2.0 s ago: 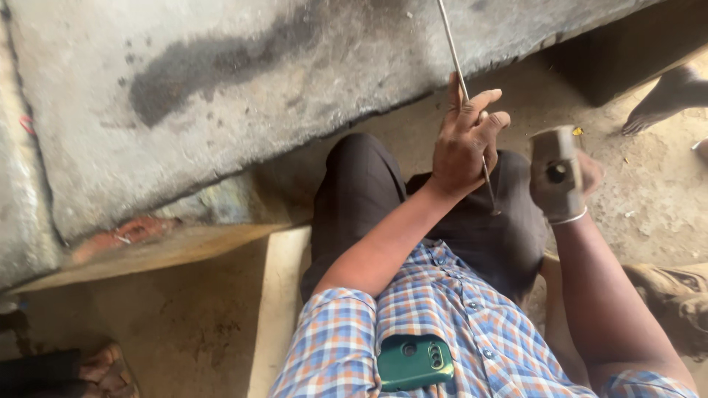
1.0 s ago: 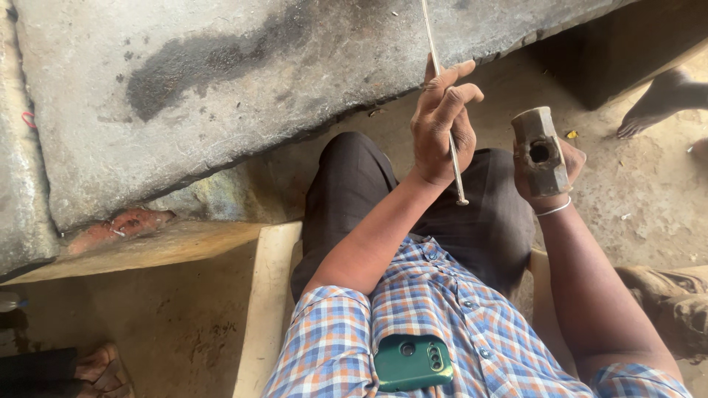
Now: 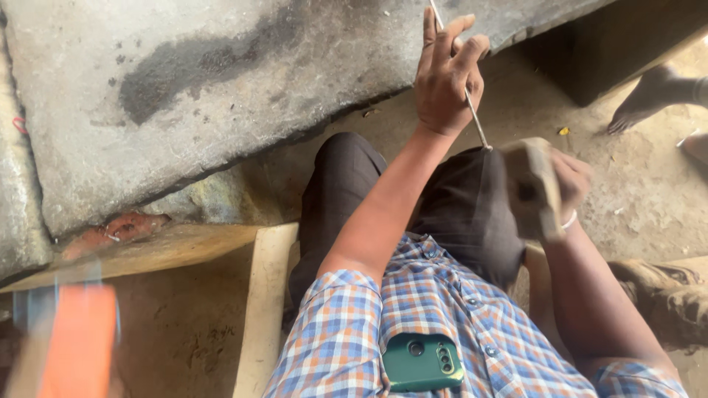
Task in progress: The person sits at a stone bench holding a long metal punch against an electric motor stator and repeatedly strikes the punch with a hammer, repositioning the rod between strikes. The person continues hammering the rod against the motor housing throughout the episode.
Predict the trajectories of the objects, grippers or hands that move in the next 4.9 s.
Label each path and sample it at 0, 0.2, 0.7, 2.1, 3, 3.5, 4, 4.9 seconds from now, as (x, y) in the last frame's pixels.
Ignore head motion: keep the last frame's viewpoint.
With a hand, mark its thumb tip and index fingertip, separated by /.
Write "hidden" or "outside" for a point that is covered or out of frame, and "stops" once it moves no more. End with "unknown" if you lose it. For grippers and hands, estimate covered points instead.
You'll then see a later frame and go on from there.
long metal punch: (445, 33) (444, 31) (439, 15) (437, 7) outside outside outside outside
steel hammer with black handle: (535, 190) (559, 210) (519, 190) (519, 187) (498, 146) (512, 196) (508, 152) (518, 107)
left hand: (464, 50)/(483, 43) (465, 48)/(485, 40) (462, 39)/(475, 34) (456, 23)/(469, 16) (451, 15)/(464, 6) (447, 7)/outside (419, 21)/(433, 20) (380, 23)/(403, 30)
right hand: (519, 177)/(533, 168) (533, 167)/(543, 180) (512, 165)/(529, 167) (505, 156)/(522, 164) (491, 151)/(512, 149) (492, 154)/(506, 165) (493, 145)/(523, 150) (499, 117)/(518, 121)

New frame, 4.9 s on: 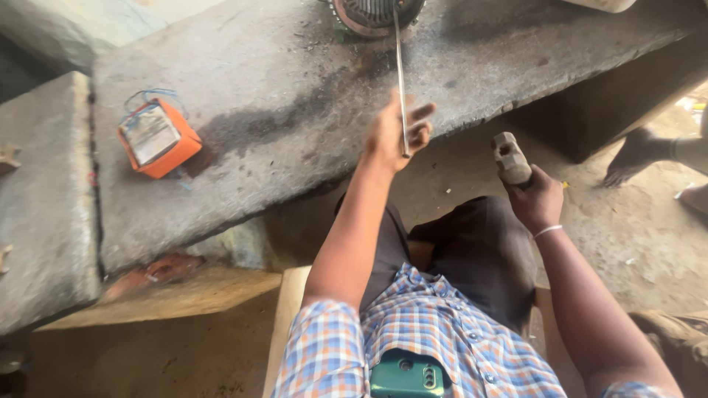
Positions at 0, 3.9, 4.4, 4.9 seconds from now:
long metal punch: (400, 72) (454, 146) (485, 204) (551, 211)
steel hammer with black handle: (514, 164) (513, 65) stops
green finned motor stator: (376, 9) (390, 45) (386, 46) (381, 47)
left hand: (393, 99)/(412, 104) (445, 24)/(409, 21) unknown
right hand: (499, 172)/(516, 175) (479, 170)/(459, 174) (524, 267)/(522, 287) (538, 294)/(534, 311)

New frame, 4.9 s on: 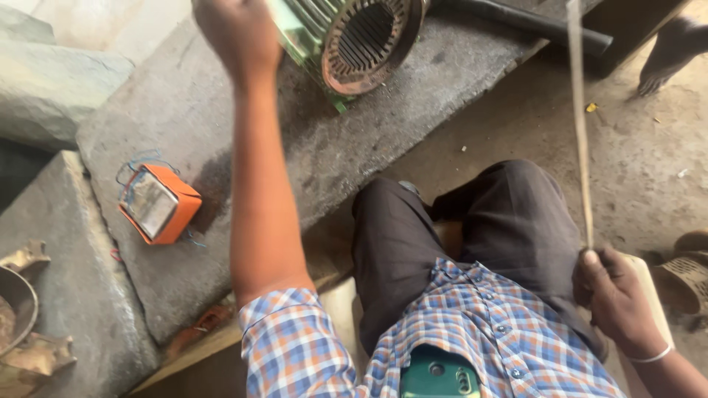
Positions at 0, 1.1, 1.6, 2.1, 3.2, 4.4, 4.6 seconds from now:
long metal punch: (583, 160) (591, 31) (630, 93) (527, 159) (453, 62) (433, 69) (423, 55)
steel hammer with black handle: (509, 15) (509, 15) (509, 15) (509, 15) (496, 18) (600, 296) (510, 192)
green finned motor stator: (348, 33) outside outside outside stops
right hand: (585, 255)/(584, 271) (565, 71)/(603, 65) (607, 139)/(608, 136) (562, 244)/(555, 230) (508, 53)/(540, 24) (538, 247)/(551, 245) (513, 222)/(512, 205)

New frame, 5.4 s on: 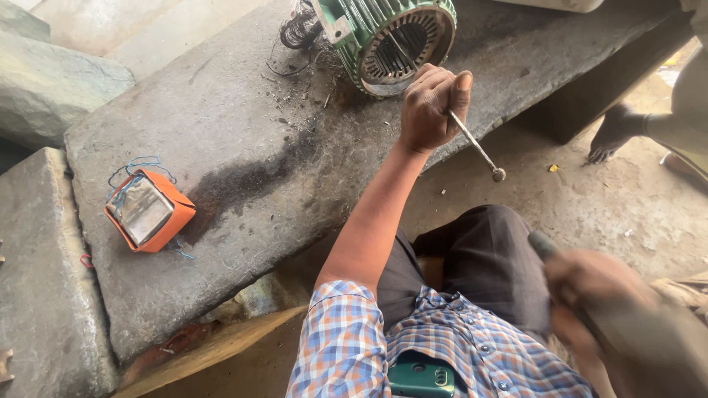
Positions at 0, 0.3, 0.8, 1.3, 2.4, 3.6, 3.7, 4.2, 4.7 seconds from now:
long metal punch: (440, 99) (440, 100) (434, 97) (435, 101) (448, 104) (400, 129) (413, 121) (436, 106) (445, 95)
steel hammer with black handle: (614, 326) (605, 324) (614, 310) (632, 305) (625, 303) (566, 217) (562, 214) (556, 229) (522, 226)
left hand: (465, 76)/(460, 101) (464, 76)/(458, 102) (455, 64)/(450, 91) (454, 69)/(448, 97) (473, 77)/(463, 99) (430, 116)/(422, 124) (447, 127)/(433, 132) (469, 86)/(460, 112) (482, 68)/(468, 99)
right hand: (542, 289)/(551, 274) (539, 292)/(546, 278) (531, 286)/(536, 276) (552, 279)/(551, 252) (540, 266)/(542, 236) (543, 244)/(533, 241) (541, 243)/(531, 240) (537, 257)/(531, 246) (499, 250)/(508, 245)

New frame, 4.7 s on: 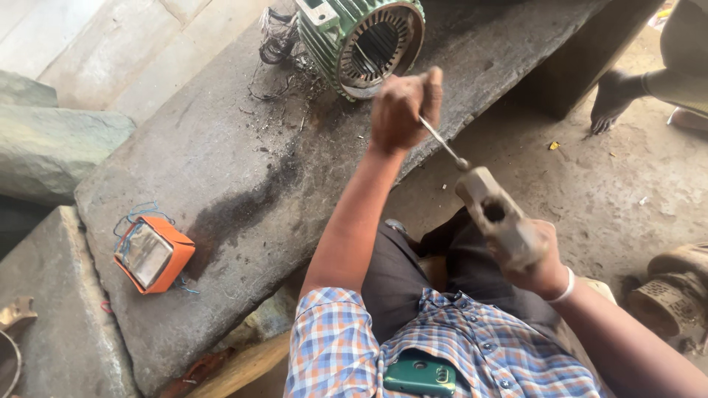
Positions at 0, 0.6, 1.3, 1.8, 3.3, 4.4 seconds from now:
long metal punch: (405, 102) (419, 96) (397, 128) (447, 98) (451, 68) (422, 76)
steel hammer with black handle: (501, 219) (529, 213) (564, 191) (575, 198) (699, 220) (499, 170)
left hand: (433, 71)/(430, 101) (450, 55)/(438, 94) (422, 109)/(417, 127) (490, 78)/(461, 107) (479, 35)/(462, 57) (447, 58)/(437, 71)
right hand: (485, 244)/(491, 238) (513, 242)/(507, 226) (552, 217)/(532, 218) (558, 224)/(540, 226) (635, 223)/(623, 210) (498, 202)/(495, 191)

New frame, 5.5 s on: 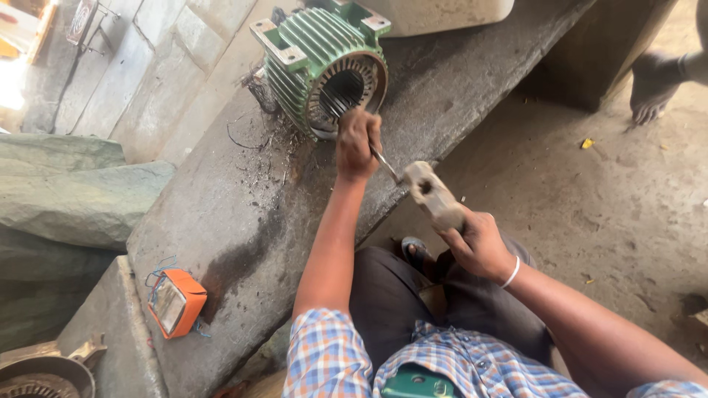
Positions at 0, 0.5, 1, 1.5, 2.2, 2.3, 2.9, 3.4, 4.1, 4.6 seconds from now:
long metal punch: (363, 138) (378, 229) (418, 232) (453, 244) (448, 239) (448, 234) (457, 221) (452, 205) (401, 220) (413, 224)
steel hammer with black handle: (437, 201) (492, 110) (482, 96) (482, 96) (482, 96) (482, 96) (482, 96) hidden hidden hidden
green finned motor stator: (323, 73) (323, 73) (323, 73) (330, 80) (302, 107) (294, 117) (273, 146) (266, 167) (271, 167) (265, 179)
left hand: (376, 120)/(376, 128) (412, 249)/(407, 255) (457, 272)/(459, 253) (308, 35)/(298, 46) (251, 90)/(242, 73) (240, 115)/(230, 96) (210, 169)/(195, 140) (204, 194)/(200, 163) (206, 197)/(200, 167) (310, 185)/(306, 178)
right hand: (445, 225)/(442, 218) (482, 114)/(483, 90) (439, 252)/(431, 241) (460, 266)/(446, 281) (456, 261)/(437, 266) (459, 252)/(438, 263) (473, 241)/(464, 253) (472, 247)/(469, 236) (415, 240)/(412, 223) (436, 251)/(435, 235)

